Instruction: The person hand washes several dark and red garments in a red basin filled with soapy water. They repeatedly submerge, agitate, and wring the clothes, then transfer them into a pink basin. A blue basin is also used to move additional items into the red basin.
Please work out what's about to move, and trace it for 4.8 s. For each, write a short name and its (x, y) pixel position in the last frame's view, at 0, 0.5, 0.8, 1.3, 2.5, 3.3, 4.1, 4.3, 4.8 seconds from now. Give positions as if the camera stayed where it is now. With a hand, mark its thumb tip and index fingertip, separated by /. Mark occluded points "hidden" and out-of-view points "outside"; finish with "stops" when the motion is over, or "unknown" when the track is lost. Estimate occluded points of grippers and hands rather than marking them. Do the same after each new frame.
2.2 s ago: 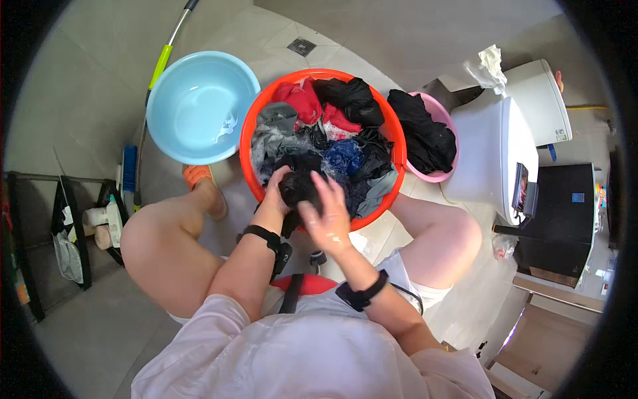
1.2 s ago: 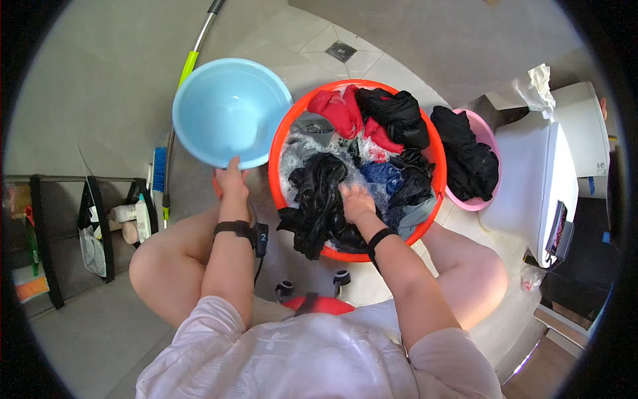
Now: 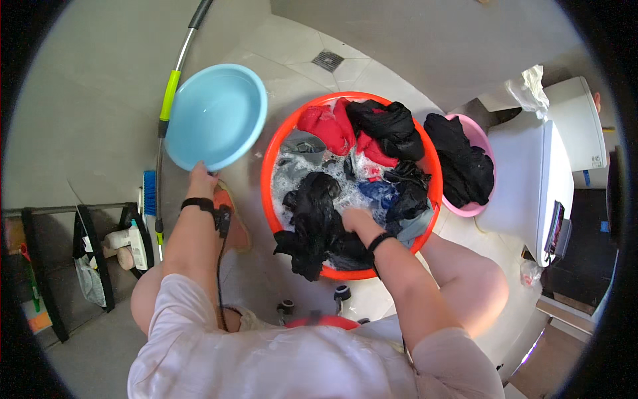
wet black garment: (317, 224) (340, 241) (357, 224) (355, 225) (328, 231) (330, 227) (331, 234) (326, 232) (320, 243)
left hand: (207, 160)/(205, 155) (347, 214)/(353, 167) (355, 200)/(364, 167) (253, 300)/(252, 237) (325, 208)/(310, 192) (317, 204)/(321, 194) (324, 219)/(307, 197) (302, 189)/(326, 191) (307, 210)/(323, 212)
right hand: (347, 225)/(346, 221) (342, 202)/(336, 178) (353, 246)/(380, 172) (439, 162)/(434, 140) (343, 196)/(344, 183) (340, 189)/(346, 182) (335, 193)/(334, 190) (333, 220)/(330, 216) (316, 240)/(323, 227)

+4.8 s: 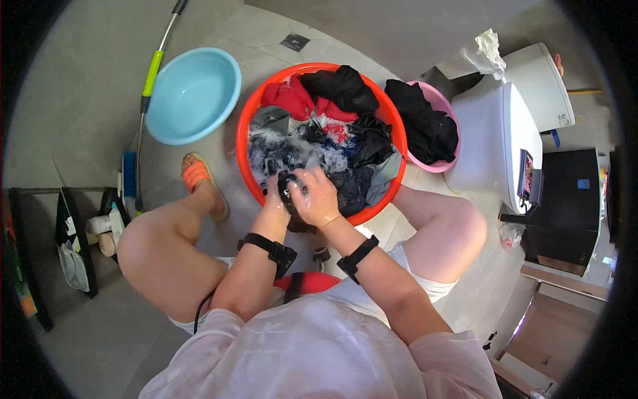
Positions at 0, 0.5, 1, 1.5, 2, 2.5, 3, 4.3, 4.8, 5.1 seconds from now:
wet black garment: (293, 195) (307, 181) (304, 208) (305, 182) (346, 125) (297, 174) (294, 212) (308, 143) (305, 181) (291, 178)
left hand: (279, 168)/(294, 168) (290, 164)/(259, 149) (288, 187)/(282, 184) (296, 152)/(294, 138) (440, 83)/(434, 22) (298, 202)/(290, 151) (288, 207)/(285, 205) (263, 156)/(280, 169) (279, 169)/(301, 161) (281, 168)/(289, 166)
right hand: (288, 186)/(295, 173) (313, 166)/(321, 146) (307, 183)/(307, 182) (310, 164)/(302, 118) (389, 63)/outside (312, 190)/(307, 171) (310, 199)/(309, 200) (320, 101)/(321, 83) (307, 206)/(311, 192) (305, 222)/(314, 176)

